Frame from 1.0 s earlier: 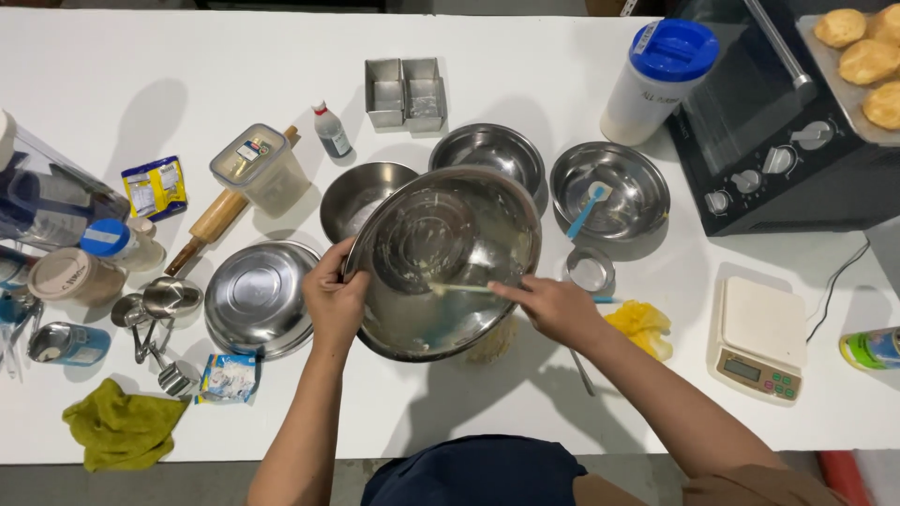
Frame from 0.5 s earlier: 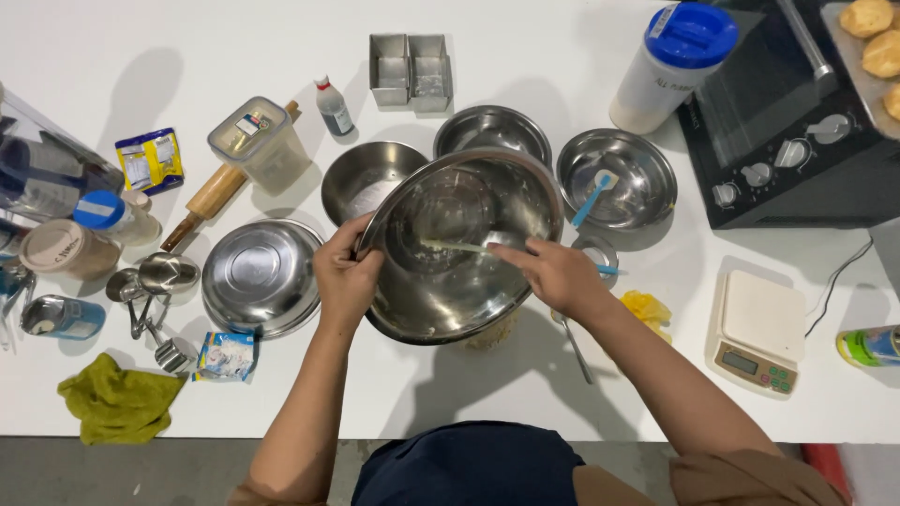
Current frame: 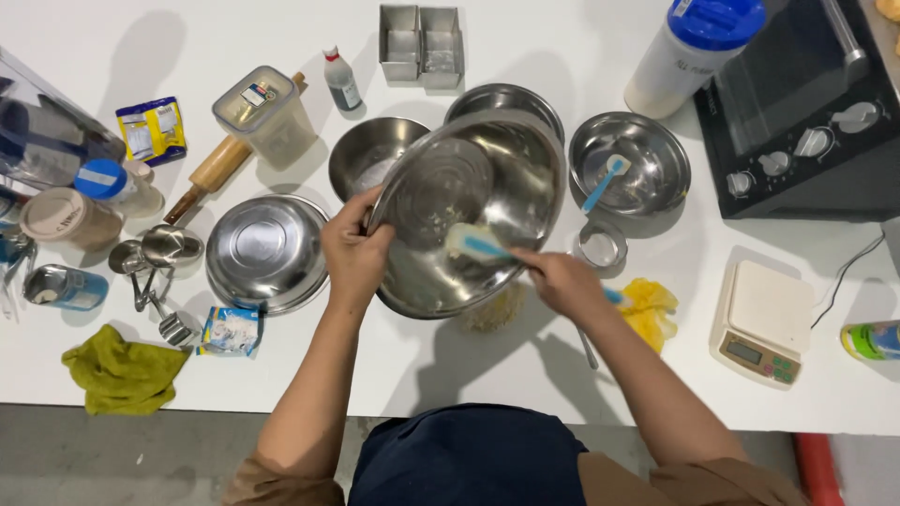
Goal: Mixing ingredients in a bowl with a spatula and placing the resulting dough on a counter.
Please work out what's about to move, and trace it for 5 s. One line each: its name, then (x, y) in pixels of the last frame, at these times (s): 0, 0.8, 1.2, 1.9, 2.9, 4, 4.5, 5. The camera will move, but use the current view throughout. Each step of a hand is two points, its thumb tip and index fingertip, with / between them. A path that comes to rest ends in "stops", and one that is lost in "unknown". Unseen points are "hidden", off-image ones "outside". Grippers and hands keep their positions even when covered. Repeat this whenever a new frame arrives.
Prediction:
large steel mixing bowl: (464, 214) (437, 180) (438, 172) (503, 138) (531, 164) (569, 86) (552, 98) (552, 98)
long blue-handled spatula: (532, 264) (505, 290) (546, 375) (625, 290) (656, 225) (631, 237) (634, 226) (634, 226)
left hand: (387, 228)/(388, 187) (374, 200)/(366, 180) (371, 197)/(367, 173) (426, 158)/(412, 138) (454, 182)/(443, 177) (529, 130)/(513, 120) (491, 290)/(487, 277) (411, 351)/(408, 327)
right hand: (527, 264)/(510, 249) (520, 309)/(511, 292) (553, 390)/(532, 357) (640, 307)/(632, 289) (674, 240)/(674, 226) (651, 254)/(642, 255) (629, 258)/(628, 233) (546, 294)/(550, 270)

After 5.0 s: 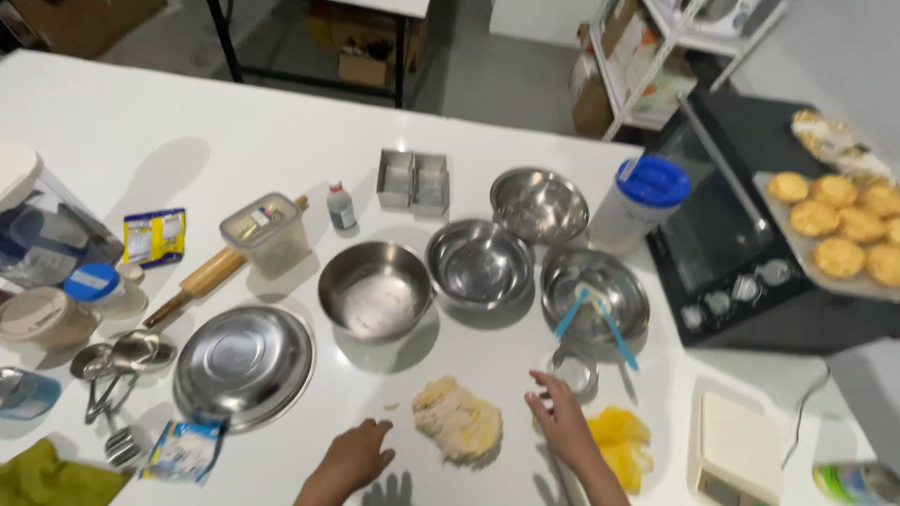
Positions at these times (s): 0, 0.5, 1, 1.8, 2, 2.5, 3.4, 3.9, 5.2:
lump of dough: (457, 419) (457, 419) (424, 422) (442, 432) (442, 423) (435, 433) (435, 440) (435, 446) (431, 441)
left hand: (390, 455)/(389, 427) (328, 489)/(333, 459) (389, 429)/(388, 408) (407, 447)/(408, 425) (439, 472)/(437, 431) (426, 477)/(423, 430) outside/(426, 470) outside/(409, 474) outside/(428, 459)
right hand: (530, 398)/(533, 375) (520, 428)/(505, 429) (429, 414)/(451, 406) (482, 453)/(480, 431) (457, 478)/(461, 441) (452, 462)/(451, 429) (429, 491)/(441, 471) (464, 489)/(472, 476) (475, 472)/(469, 431)

